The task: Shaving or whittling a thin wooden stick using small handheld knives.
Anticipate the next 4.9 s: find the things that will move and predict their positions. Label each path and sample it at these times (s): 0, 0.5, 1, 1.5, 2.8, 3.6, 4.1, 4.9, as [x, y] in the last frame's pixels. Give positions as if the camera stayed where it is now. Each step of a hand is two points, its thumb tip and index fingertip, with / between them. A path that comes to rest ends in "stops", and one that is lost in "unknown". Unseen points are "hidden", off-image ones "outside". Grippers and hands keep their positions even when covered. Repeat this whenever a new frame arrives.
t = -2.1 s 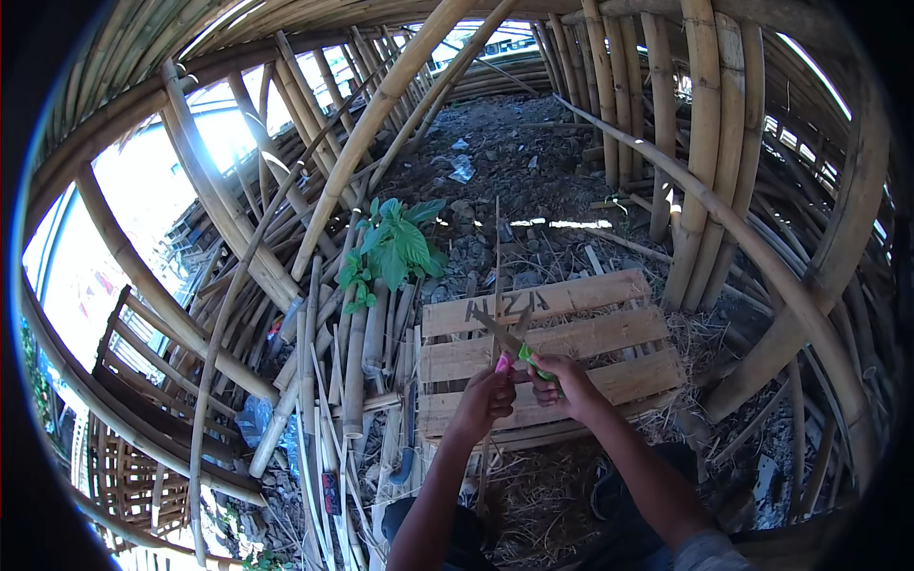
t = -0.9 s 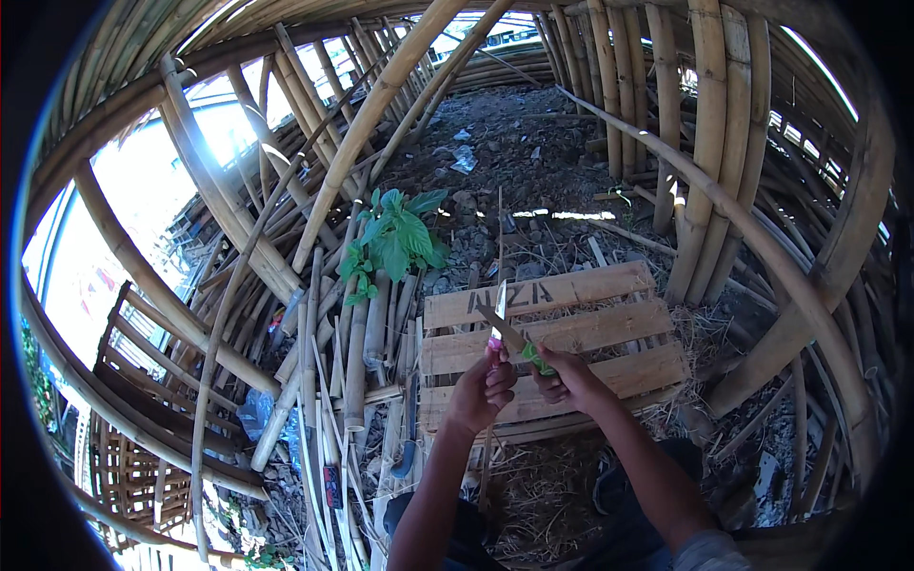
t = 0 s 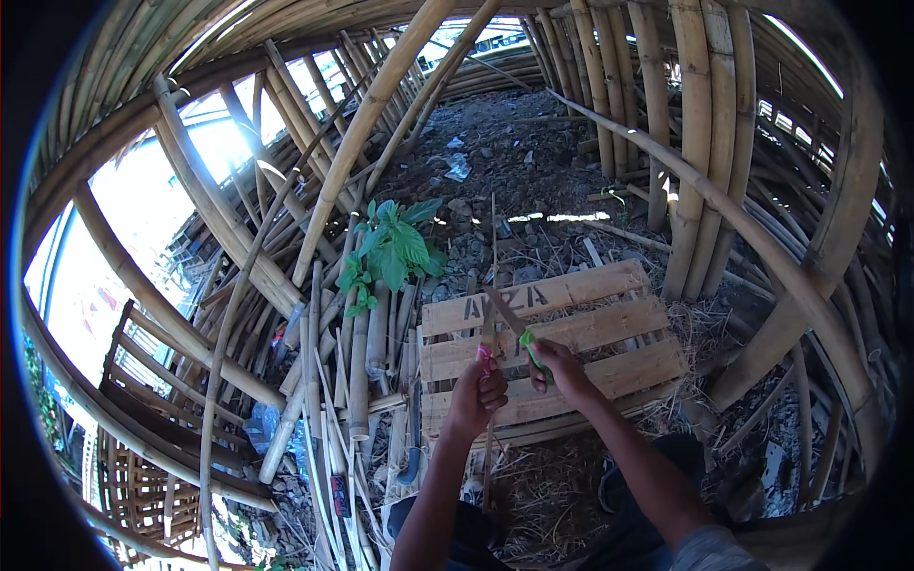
pink-handled knife: [487, 343] [498, 341] [459, 336] [476, 336] [488, 340] [503, 343] [492, 345] [504, 346]
green-handled knife: [524, 335] [541, 350] [534, 357] [547, 340] [546, 333] [526, 348] [523, 345] [519, 352]
left hand: [480, 357]/[492, 368] [485, 357]/[498, 373] [468, 352]/[467, 360] [483, 356]/[479, 364] [491, 363]/[483, 363] [486, 357]/[504, 373] [476, 356]/[482, 372] [490, 357]/[490, 361]
right hand: [540, 337]/[536, 358] [550, 353]/[551, 366] [536, 361]/[545, 356] [556, 337]/[545, 354] [560, 327]/[551, 360] [528, 364]/[537, 350] stops

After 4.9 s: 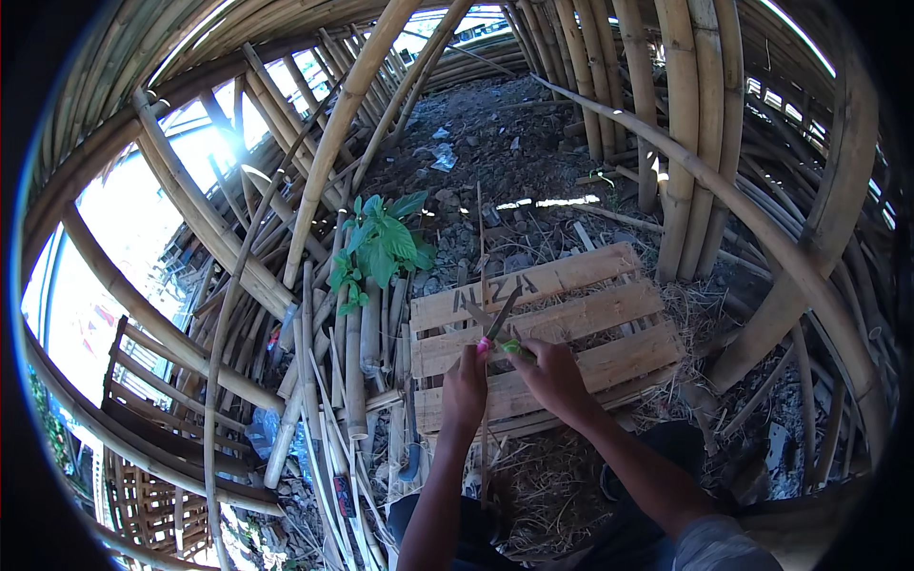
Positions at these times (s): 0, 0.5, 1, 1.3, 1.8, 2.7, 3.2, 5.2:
pink-handled knife: [490, 337] [496, 328] [507, 329] [508, 330] [496, 336] [467, 321] [457, 327] [457, 331]
green-handled knife: [506, 343] [532, 332] [531, 336] [577, 289] [570, 295] [554, 322] [526, 341] [527, 325]
left hand: [475, 349]/[476, 354] [487, 344]/[498, 359] [503, 352]/[497, 338] [506, 353]/[500, 343] [497, 351]/[504, 355] [463, 343]/[481, 346] [466, 343]/[460, 338] [463, 355]/[454, 347]
right hand: [515, 353]/[523, 351] [543, 339]/[552, 339] [542, 345]/[556, 347] [582, 300]/[583, 312] [574, 299]/[571, 317] [561, 314]/[559, 338] [530, 346]/[540, 340] [529, 333]/[524, 352]

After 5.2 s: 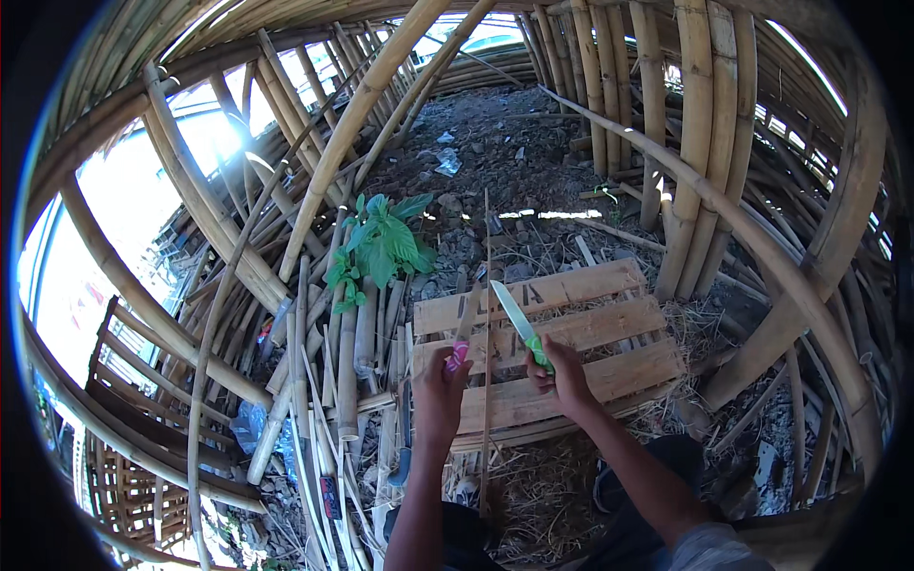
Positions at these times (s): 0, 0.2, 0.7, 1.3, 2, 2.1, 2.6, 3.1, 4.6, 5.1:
pink-handled knife: [461, 341] [499, 346] [512, 359] [479, 341] [458, 341] [464, 341] [444, 340] [527, 370] [638, 356] [638, 356]
green-handled knife: [530, 338] [524, 346] [534, 346] [508, 348] [529, 352] [530, 352] [532, 344] [623, 273] [522, 406] [516, 435]
thin wooden stick: [490, 323] [490, 323] [490, 323] [490, 323] [490, 323] [490, 323] [490, 323] [490, 323] [481, 360] [485, 362]
left hand: [467, 366]/[457, 357] [497, 373]/[490, 365] [510, 381]/[502, 371] [481, 369]/[473, 357] [455, 362]/[462, 357] [462, 367]/[465, 355] [450, 367]/[443, 353] [511, 380]/[519, 389] [492, 460]/[500, 470] [494, 465]/[509, 468]
right hand: [532, 346]/[526, 365] [539, 338]/[525, 365] [549, 338]/[534, 363] [513, 362]/[518, 353] [555, 348]/[533, 384] [556, 347]/[533, 383] [548, 341]/[539, 368] [636, 277]/[615, 299] [523, 419]/[534, 405] [509, 443]/[530, 437]

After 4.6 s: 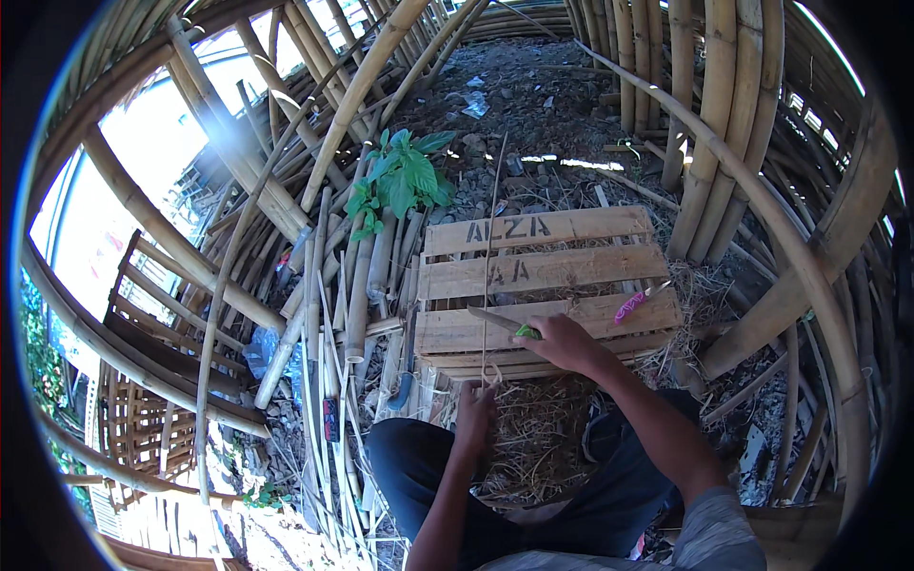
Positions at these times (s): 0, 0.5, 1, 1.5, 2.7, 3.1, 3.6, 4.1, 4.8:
green-handled knife: [520, 330] [511, 359] [510, 321] [545, 296] [516, 275] [515, 271] [516, 275] [515, 283] [538, 237]
thin wooden stick: [487, 283] [489, 284] [461, 243] [466, 215] [507, 269] [499, 277] [500, 284] [501, 282] [489, 281]
left hand: [487, 384]/[493, 394] [488, 388]/[501, 393] [507, 391]/[501, 395] [466, 300]/[463, 274] [470, 304]/[471, 328] [468, 311]/[469, 328] [473, 316]/[469, 338] [473, 316]/[472, 337] [459, 314]/[463, 335]
right hand: [518, 341]/[532, 331] [504, 366]/[526, 364] [489, 341]/[499, 338] [540, 308]/[545, 305] [511, 278]/[529, 277] [504, 271]/[529, 275] [527, 258]/[548, 265] [510, 287]/[533, 285] [523, 246]/[543, 267]

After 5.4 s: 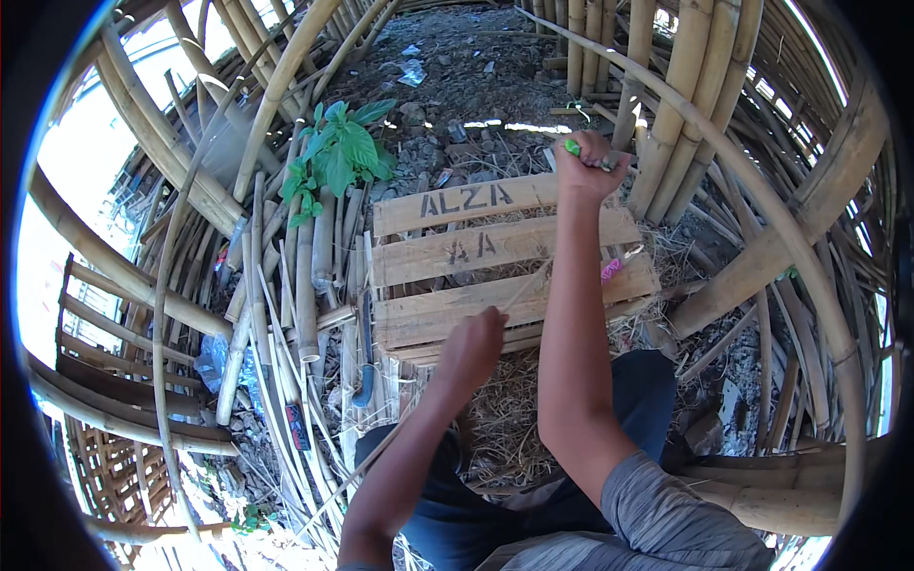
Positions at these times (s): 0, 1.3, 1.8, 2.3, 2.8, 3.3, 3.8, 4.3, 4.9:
green-handled knife: [571, 147] [482, 262] [504, 269] [519, 248] [537, 219] [537, 220] [528, 244] [504, 263] [531, 232]
thin wooden stick: [503, 311] [446, 274] [470, 276] [468, 281] [472, 286] [471, 288] [472, 290] [454, 279] [467, 287]
left hand: [505, 321]/[494, 324] [446, 286]/[442, 296] [463, 298]/[452, 309] [461, 300]/[450, 311] [462, 308]/[450, 320] [462, 303]/[453, 317] [466, 306]/[455, 320] [450, 296]/[444, 308] [458, 306]/[449, 319]
right hand: [633, 156]/[607, 162] [477, 272]/[491, 269] [497, 274]/[517, 278] [520, 239]/[531, 264] [534, 221]/[547, 250] [537, 224]/[545, 247] [516, 259]/[534, 270] [496, 268]/[515, 266] [524, 230]/[536, 255]

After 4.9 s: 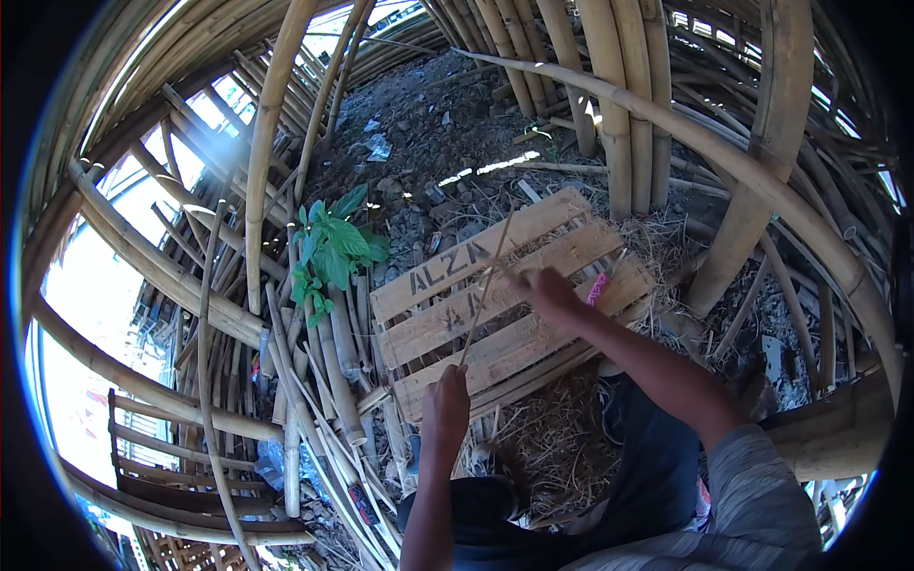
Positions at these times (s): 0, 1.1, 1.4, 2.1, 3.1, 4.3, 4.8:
green-handled knife: [514, 278] [509, 270] [494, 315] [539, 244] [511, 279] stops
left hand: [463, 369]/[460, 382] [465, 371]/[466, 384] [471, 361]/[475, 381] [467, 357]/[471, 376] [455, 358]/[455, 363] [456, 367]/[458, 381] [452, 363]/[454, 377]
right hand: [506, 280]/[527, 297] [502, 282]/[525, 279] [505, 285]/[523, 283] [516, 278]/[539, 271] [503, 295]/[525, 292] [512, 282]/[533, 291] [484, 322]/[508, 317]

